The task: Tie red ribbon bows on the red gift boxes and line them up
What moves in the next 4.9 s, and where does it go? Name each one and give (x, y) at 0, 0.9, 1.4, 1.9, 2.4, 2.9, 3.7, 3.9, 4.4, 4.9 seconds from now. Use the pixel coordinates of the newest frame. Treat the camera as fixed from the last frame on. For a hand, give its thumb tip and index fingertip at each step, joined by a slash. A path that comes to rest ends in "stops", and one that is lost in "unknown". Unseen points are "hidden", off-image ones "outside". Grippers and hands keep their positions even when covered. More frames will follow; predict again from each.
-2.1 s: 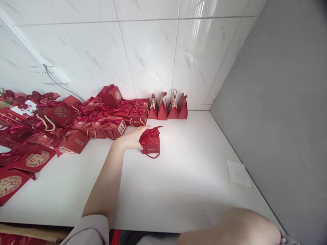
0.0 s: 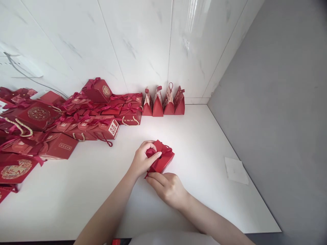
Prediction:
red gift box with round gold emblem, bow and red cord handles: (160, 157) (159, 164) (158, 164) (160, 164) (160, 164) (160, 164) (160, 166) (160, 158) stops
left hand: (160, 152)/(156, 153) (160, 166)/(162, 149) (160, 167)/(161, 149) (161, 167)/(161, 150) (161, 168)/(162, 150) (161, 168)/(162, 150) (149, 154)/(150, 152) (149, 157)/(151, 146) (154, 152)/(151, 156) (153, 147)/(159, 152)
right hand: (155, 179)/(148, 181) (169, 162)/(170, 169) (168, 165)/(167, 169) (171, 159)/(171, 167) (171, 160)/(171, 170) (171, 160)/(171, 170) (174, 176)/(170, 149) (179, 152)/(177, 144) (178, 153)/(177, 149) (154, 182)/(152, 180)

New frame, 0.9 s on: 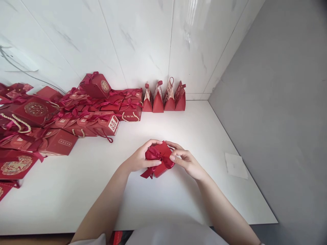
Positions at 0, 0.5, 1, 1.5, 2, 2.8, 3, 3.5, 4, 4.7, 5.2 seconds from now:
red gift box with round gold emblem, bow and red cord handles: (159, 159) (159, 159) (161, 160) (161, 160) (161, 160) (161, 161) (161, 153) (162, 153) (161, 151) (157, 152) (159, 154)
left hand: (161, 161)/(162, 145) (161, 162)/(162, 145) (161, 162)/(162, 145) (162, 163)/(163, 146) (162, 163)/(163, 146) (150, 150)/(151, 148) (150, 153)/(152, 142) (155, 148)/(152, 152) (154, 143)/(159, 147) (150, 137)/(156, 135) (160, 150)/(152, 150)
right hand: (170, 157)/(171, 164) (169, 160)/(168, 164) (172, 155)/(172, 163) (172, 155)/(172, 165) (172, 156)/(172, 165) (175, 170)/(171, 144) (179, 147)/(178, 140) (179, 148)/(178, 145) (156, 176)/(153, 175) (164, 171)/(158, 173) (164, 170)/(159, 170)

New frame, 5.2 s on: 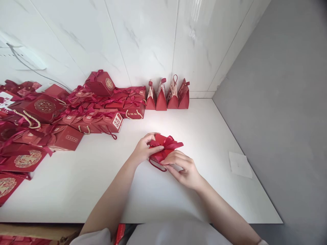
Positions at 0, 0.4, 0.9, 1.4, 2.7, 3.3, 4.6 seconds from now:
red gift box with round gold emblem, bow and red cord handles: (162, 150) (162, 150) (162, 150) (163, 154) (163, 159) stops
left hand: (163, 147)/(155, 147) (165, 148)/(159, 145) (164, 148)/(159, 146) (161, 146)/(160, 144) (162, 154)/(164, 150) (156, 147)/(152, 154) (150, 160)/(157, 139)
right hand: (167, 166)/(162, 166) (160, 169)/(152, 168) (158, 176)/(152, 175) (179, 140)/(169, 139) (178, 144)/(174, 147) (182, 161)/(187, 167) (184, 158)/(186, 165)

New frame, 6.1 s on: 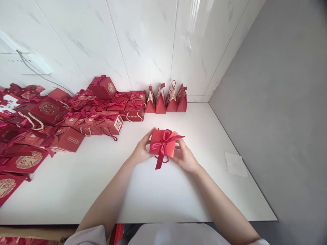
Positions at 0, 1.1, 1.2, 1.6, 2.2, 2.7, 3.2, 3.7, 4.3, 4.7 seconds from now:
red gift box with round gold emblem, bow and red cord handles: (163, 144) (164, 132) (165, 134) (163, 136) (165, 133) (164, 133) (157, 130) (151, 129) (144, 132) (132, 128)
left hand: (160, 153)/(154, 128) (155, 148)/(153, 129) (157, 147)/(153, 129) (151, 144)/(153, 130) (152, 142)/(154, 130) (152, 137)/(154, 132) (157, 141)/(152, 127) (141, 130)/(151, 131) (138, 131)/(150, 133) (138, 134)/(144, 133)
right hand: (170, 155)/(174, 134) (171, 146)/(175, 129) (171, 147)/(175, 130) (172, 147)/(175, 129) (175, 141)/(174, 130) (169, 146)/(178, 127) (170, 147)/(171, 130) (167, 150)/(166, 136) (165, 150)/(162, 150) (165, 150)/(163, 154)

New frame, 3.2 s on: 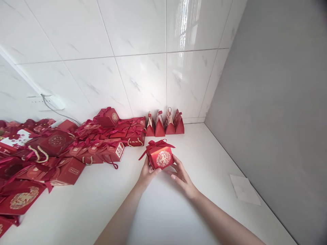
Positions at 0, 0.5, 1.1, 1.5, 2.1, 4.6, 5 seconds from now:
red gift box with round gold emblem, bow and red cord handles: (160, 155) (154, 154) (147, 157) (136, 154) (152, 151) (166, 170) (169, 171)
left hand: (160, 167)/(155, 152) (144, 156)/(154, 156) (141, 157)/(153, 158) (141, 160)/(147, 158) (141, 156)/(158, 159) (153, 163)/(151, 160) (155, 166)/(154, 162)
right hand: (174, 174)/(173, 155) (170, 176)/(168, 161) (169, 176)/(166, 177) (169, 176)/(167, 181) (168, 177)/(167, 182) (184, 164)/(183, 159) (186, 161)/(186, 163)

